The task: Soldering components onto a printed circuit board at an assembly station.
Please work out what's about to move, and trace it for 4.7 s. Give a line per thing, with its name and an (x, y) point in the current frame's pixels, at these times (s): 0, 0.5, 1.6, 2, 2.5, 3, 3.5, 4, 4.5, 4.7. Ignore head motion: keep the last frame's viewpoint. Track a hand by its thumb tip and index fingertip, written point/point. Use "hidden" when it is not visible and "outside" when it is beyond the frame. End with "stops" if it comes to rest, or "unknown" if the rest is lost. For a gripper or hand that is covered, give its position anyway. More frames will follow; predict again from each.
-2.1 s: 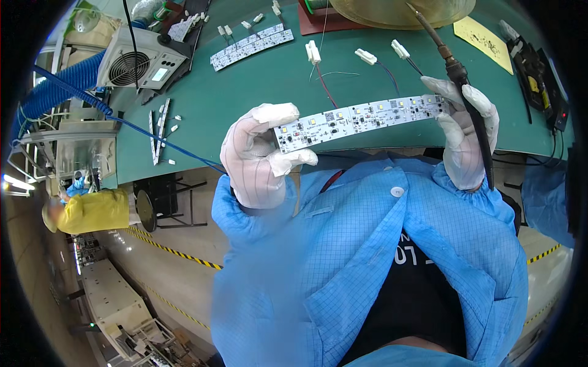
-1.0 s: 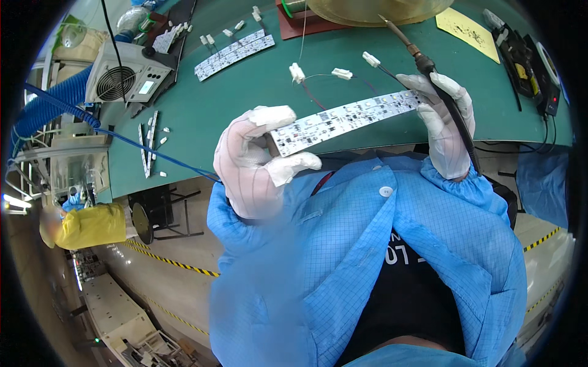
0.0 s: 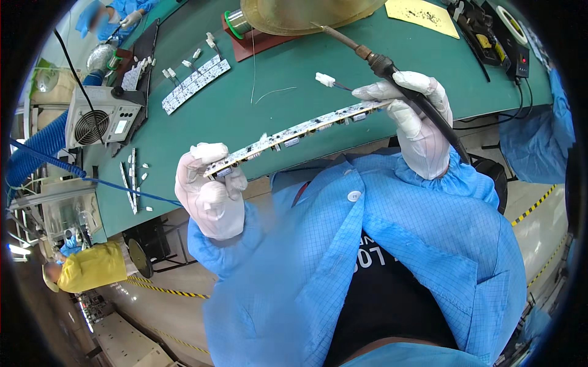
soldering iron: (382, 66) (417, 79) (427, 78) (365, 71) (363, 67) (393, 57) (432, 59) (444, 63) (423, 58) (411, 56)
white LED circuit strip with wires: (294, 134) (239, 78) (188, 104) stops
white LED circuit strip with wires: (134, 179) (134, 179) (224, 100) (274, 133) (271, 142) (287, 128) (330, 117) (349, 116) (328, 121) (319, 125)
left hand: (209, 181)/(213, 151) (181, 106)/(181, 95) (203, 96)/(211, 81) (248, 126)/(256, 108) (246, 150)/(269, 115) (254, 186)/(240, 108) (289, 191)/(270, 111) (322, 168)/(298, 101) (302, 182)/(270, 111) (293, 179)/(257, 121)
right hand: (392, 107)/(392, 77) (417, 111)/(422, 88) (423, 115)/(431, 90) (354, 140)/(357, 104) (362, 137)/(367, 96) (384, 123)/(398, 85) (420, 112)/(441, 77) (434, 113)/(454, 77) (415, 109)/(436, 71) (405, 108)/(423, 72)

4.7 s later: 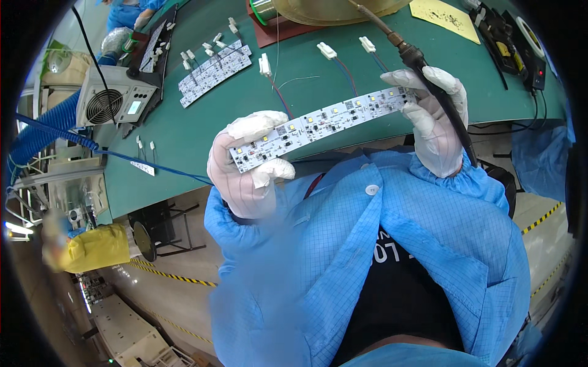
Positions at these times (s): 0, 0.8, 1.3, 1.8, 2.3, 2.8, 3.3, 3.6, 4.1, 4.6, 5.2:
soldering iron: (412, 56) (363, 65) (350, 57) (353, 61) (357, 55) (370, 57) (371, 65) (361, 70) (396, 67) (397, 70) (407, 68)
white LED circuit strip with wires: (319, 124) (283, 136) (288, 133) (295, 132) (275, 128) (225, 118) (194, 110) stops
white LED circuit strip with wires: (142, 167) (142, 167) (142, 167) (142, 167) (142, 167) (142, 167) (118, 184) (128, 200) (183, 154) (315, 133) (306, 137)
left hand: (293, 178)/(258, 121) (220, 206)/(214, 152) (223, 198)/(224, 148) (245, 185)/(229, 146) (195, 179)/(202, 137) (162, 157)/(158, 138) (128, 167)/(121, 175) (132, 188)/(137, 188) (188, 136)/(201, 115) (292, 137)/(285, 108) (311, 168)/(292, 126)
right hand: (406, 108)/(423, 71) (375, 113)/(377, 70) (362, 110)/(363, 66) (362, 104)/(363, 71) (365, 123)/(372, 70) (373, 119)/(379, 68) (380, 106)/(379, 74) (371, 110)/(368, 82) (382, 133)/(408, 92) (382, 136)/(385, 99) (393, 135)/(407, 96)

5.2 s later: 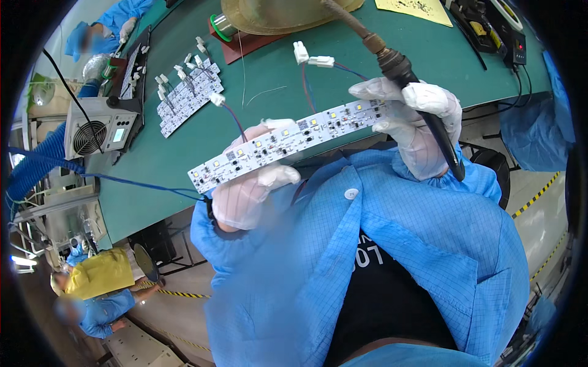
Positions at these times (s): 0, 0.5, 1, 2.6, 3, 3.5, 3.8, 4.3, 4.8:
soldering iron: (395, 66) (390, 57) (380, 54) (384, 68) (381, 81) (381, 59) (378, 61) (393, 51) (401, 50)
white LED circuit strip with wires: (287, 139) (285, 141) (282, 141) (294, 139) (287, 140) (293, 128) (294, 129) stops
left hand: (300, 169)/(282, 127) (243, 193)/(204, 150) (254, 194)/(212, 151) (248, 168)/(219, 151) (254, 175)/(202, 146) (222, 169)/(206, 145) (226, 174)/(210, 144) (237, 179)/(204, 145) (228, 179)/(204, 147)
right hand: (381, 136)/(394, 95) (379, 118)/(398, 75) (377, 112)/(392, 69) (373, 133)/(382, 93) (378, 124)/(375, 109) (386, 101)/(392, 69) (381, 103)/(390, 71) (376, 113)/(404, 74) (381, 119)/(411, 68)

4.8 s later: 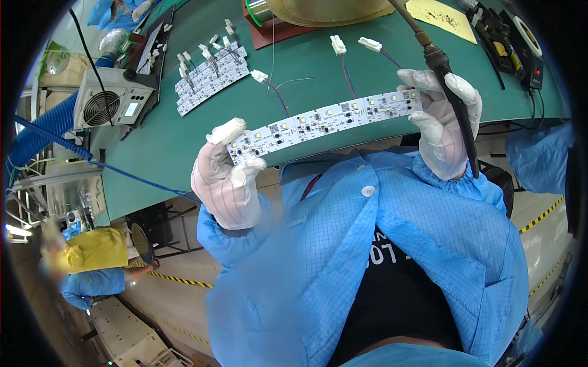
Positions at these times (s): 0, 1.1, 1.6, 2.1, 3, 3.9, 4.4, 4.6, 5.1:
soldering iron: (437, 61) (430, 60) (428, 57) (437, 54) (435, 70) (432, 73) (429, 76) (432, 77) (425, 71)
white LED circuit strip with wires: (211, 82) (211, 82) (211, 82) (213, 44) outside outside outside outside hidden
white LED circuit strip with wires: (214, 90) (214, 90) (214, 90) (214, 49) outside outside outside outside hidden
white LED circuit strip with wires: (324, 121) (315, 122) (214, 95) (220, 57) outside outside outside outside hidden
white LED circuit strip with wires: (210, 73) (210, 73) (210, 73) (211, 38) outside outside outside outside hidden
white LED circuit strip with wires: (206, 67) (206, 67) (206, 67) (207, 35) outside outside outside outside hidden
white panel of circuit strips: hidden hidden (142, 48) (142, 48) (142, 48) (150, 44) (143, 56) (151, 52) (174, 21)
white panel of circuit strips: hidden hidden (150, 24) (150, 24) (150, 24) (150, 24) (158, 17) (169, 14) outside
left hand: (259, 157)/(231, 125) (241, 155)/(224, 125) (175, 125)/(165, 119) (209, 68)/(184, 54) (158, 54)/(151, 58) (183, 29)/(184, 27) (170, 28)/(170, 30) (178, 25)/(178, 28) (164, 39)/(163, 39)
right hand: (410, 120)/(446, 77) (407, 122)/(438, 81) (413, 102)/(431, 69) (433, 85)/(438, 63) (434, 95)/(439, 80) (432, 96)/(436, 83) (431, 98)/(434, 82) (432, 98)/(434, 85) (426, 90)/(427, 80)

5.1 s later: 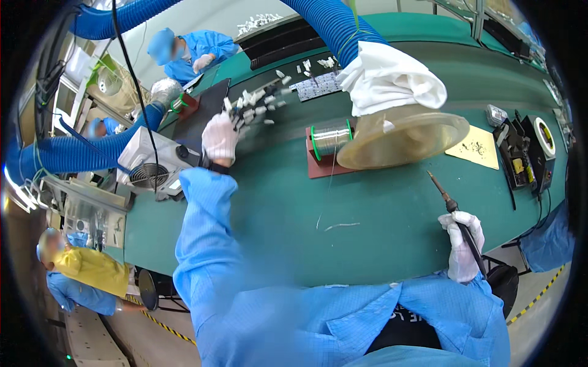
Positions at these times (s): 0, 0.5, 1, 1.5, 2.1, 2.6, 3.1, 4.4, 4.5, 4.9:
soldering iron: (452, 206) (469, 201) (532, 157) (510, 137) stops
white panel of circuit strips: (237, 117) (236, 233) (234, 236) (225, 227) (225, 229) (225, 229) (225, 229) (219, 241) (232, 227) (231, 230)
white panel of circuit strips: (259, 96) (276, 200) stops
left hand: (220, 124)/(219, 124) (275, 262)/(263, 228) (266, 262)/(241, 237) (240, 260)/(220, 241) (203, 244)/(190, 242) (205, 243)/(202, 235) (217, 247)/(208, 245) (231, 247)/(214, 247) (232, 245)/(213, 243) (230, 236)/(218, 236)
right hand: (450, 224)/(453, 217) (485, 217)/(479, 202) (541, 161)/(537, 158) (516, 163)/(511, 161) (429, 230)/(444, 191) (436, 238)/(445, 208) (445, 225)/(453, 200) (211, 181)/(229, 170) (222, 183)/(241, 169) (232, 194)/(245, 179)

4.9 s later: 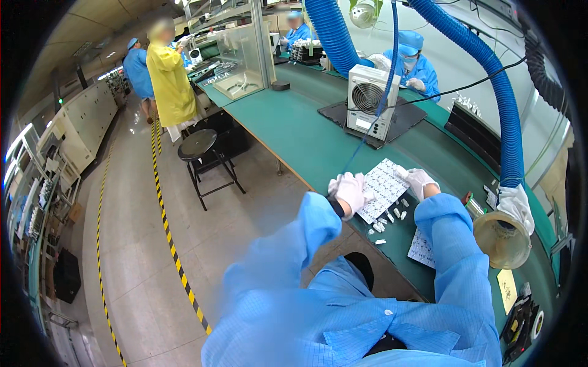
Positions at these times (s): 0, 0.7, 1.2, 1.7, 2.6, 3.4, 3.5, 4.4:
white panel of circuit strips: (379, 190) (381, 192) (372, 185) (379, 193) (352, 161) (349, 158) stops
white panel of circuit strips: (423, 249) (423, 249) (423, 249) (423, 249) (430, 233) (389, 186) (380, 190) (389, 196)
left hand: (369, 192)/(358, 183) (400, 160)/(396, 160) (387, 154)/(383, 141) (393, 176)/(395, 168) (351, 178)/(360, 168) (387, 152)/(395, 155) (385, 160)/(387, 159) (401, 162)/(395, 157)
right hand: (397, 175)/(403, 177) (401, 164)/(408, 172) (400, 146)/(400, 150) (403, 153)/(405, 150) (422, 186)/(434, 195) (430, 138)/(428, 146) (397, 162)/(398, 170) (398, 165)/(411, 172)

